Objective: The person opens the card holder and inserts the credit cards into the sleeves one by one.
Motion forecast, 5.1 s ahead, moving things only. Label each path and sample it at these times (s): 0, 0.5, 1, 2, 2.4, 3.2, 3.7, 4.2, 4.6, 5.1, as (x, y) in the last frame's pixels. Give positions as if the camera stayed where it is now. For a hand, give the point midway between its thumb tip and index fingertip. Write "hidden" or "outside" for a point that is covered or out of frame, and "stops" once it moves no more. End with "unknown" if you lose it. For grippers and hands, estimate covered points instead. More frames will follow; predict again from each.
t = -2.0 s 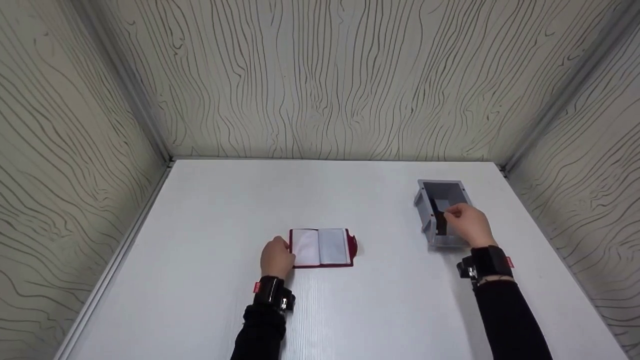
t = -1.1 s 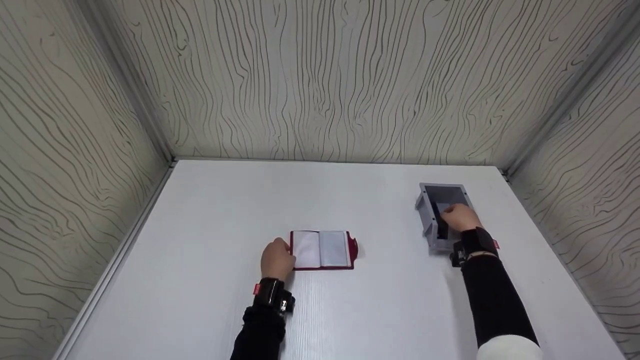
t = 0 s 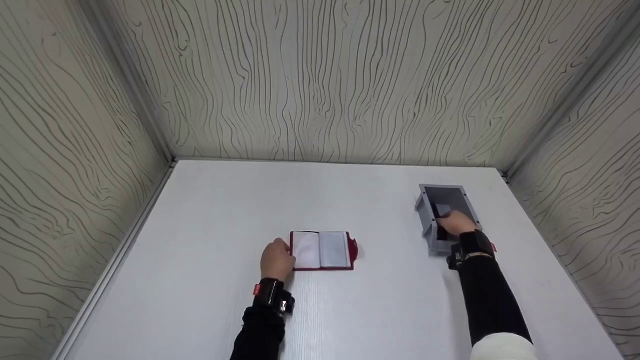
black credit card: hidden hidden hidden (435, 211) (436, 210) (449, 195) (444, 186) (413, 190) (390, 203) (363, 219)
right hand: (448, 229) (449, 229) (450, 224) (447, 222) (449, 224) (467, 210) (462, 201) (432, 207) (407, 219) (380, 232)

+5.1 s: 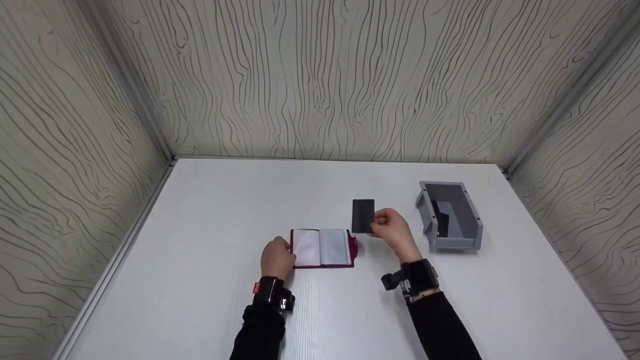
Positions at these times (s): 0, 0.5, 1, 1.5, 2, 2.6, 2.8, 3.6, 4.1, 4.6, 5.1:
black credit card: (363, 216) (342, 228) (329, 235) (326, 243) (325, 245) (324, 245) (323, 245) (315, 247) (310, 247) stops
right hand: (380, 230) (361, 241) (348, 248) (346, 253) (344, 255) (342, 254) (340, 254) (334, 255) (329, 256) (325, 258) (324, 259)

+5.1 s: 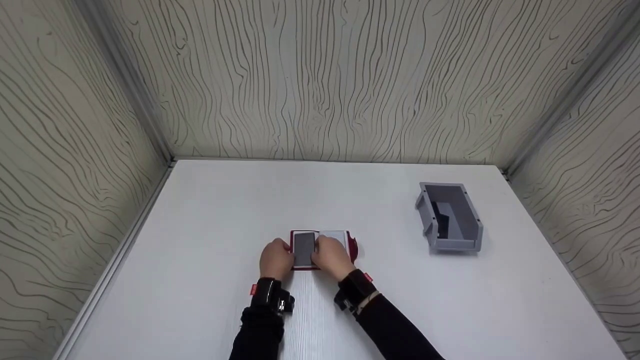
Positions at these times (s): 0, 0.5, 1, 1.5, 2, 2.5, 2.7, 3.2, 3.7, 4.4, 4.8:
right hand: (324, 261) (323, 261) (324, 258) (335, 243) (344, 240) (346, 242) (346, 244) (346, 247) (345, 247) (335, 251) (329, 254)

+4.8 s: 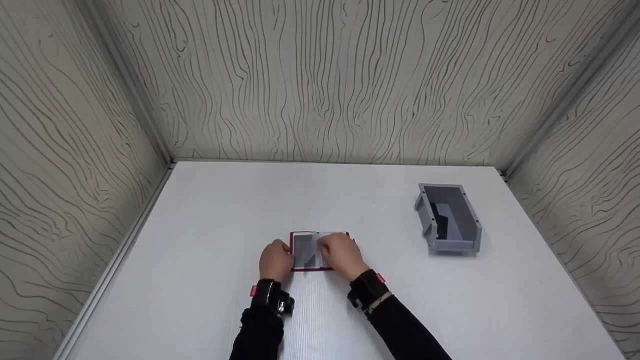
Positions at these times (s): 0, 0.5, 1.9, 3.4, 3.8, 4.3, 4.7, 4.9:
right hand: (329, 255) (323, 258) (321, 263) (324, 265) (325, 261) (331, 250) (351, 242) (361, 239)

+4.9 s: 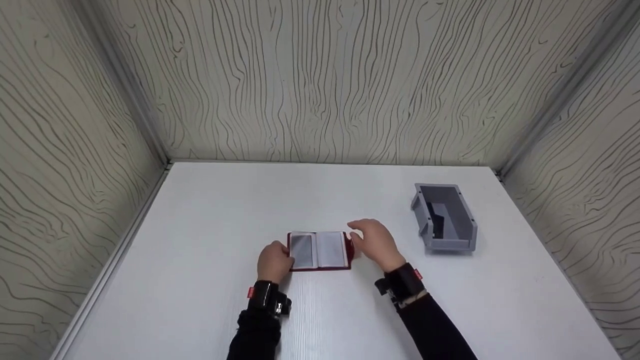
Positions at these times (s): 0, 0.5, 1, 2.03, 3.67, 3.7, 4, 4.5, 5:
right hand: (358, 238) (387, 232) (417, 224) (443, 218) unknown

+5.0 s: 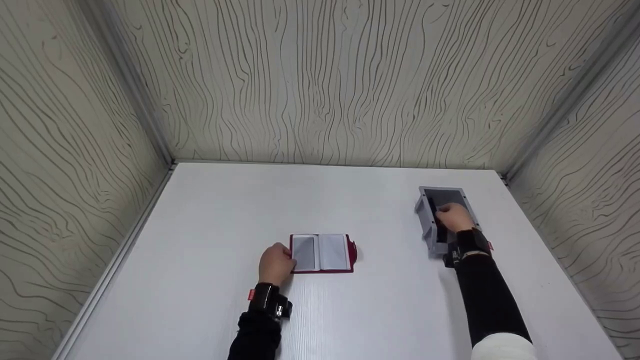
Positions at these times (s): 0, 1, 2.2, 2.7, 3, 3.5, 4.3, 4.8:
black credit card: (433, 209) (432, 206) (440, 210) (453, 203) (455, 195) (425, 192) (376, 213) (353, 229)
right hand: (447, 220) (443, 219) (459, 220) (472, 216) (473, 209) (443, 208) (395, 229) (372, 244)

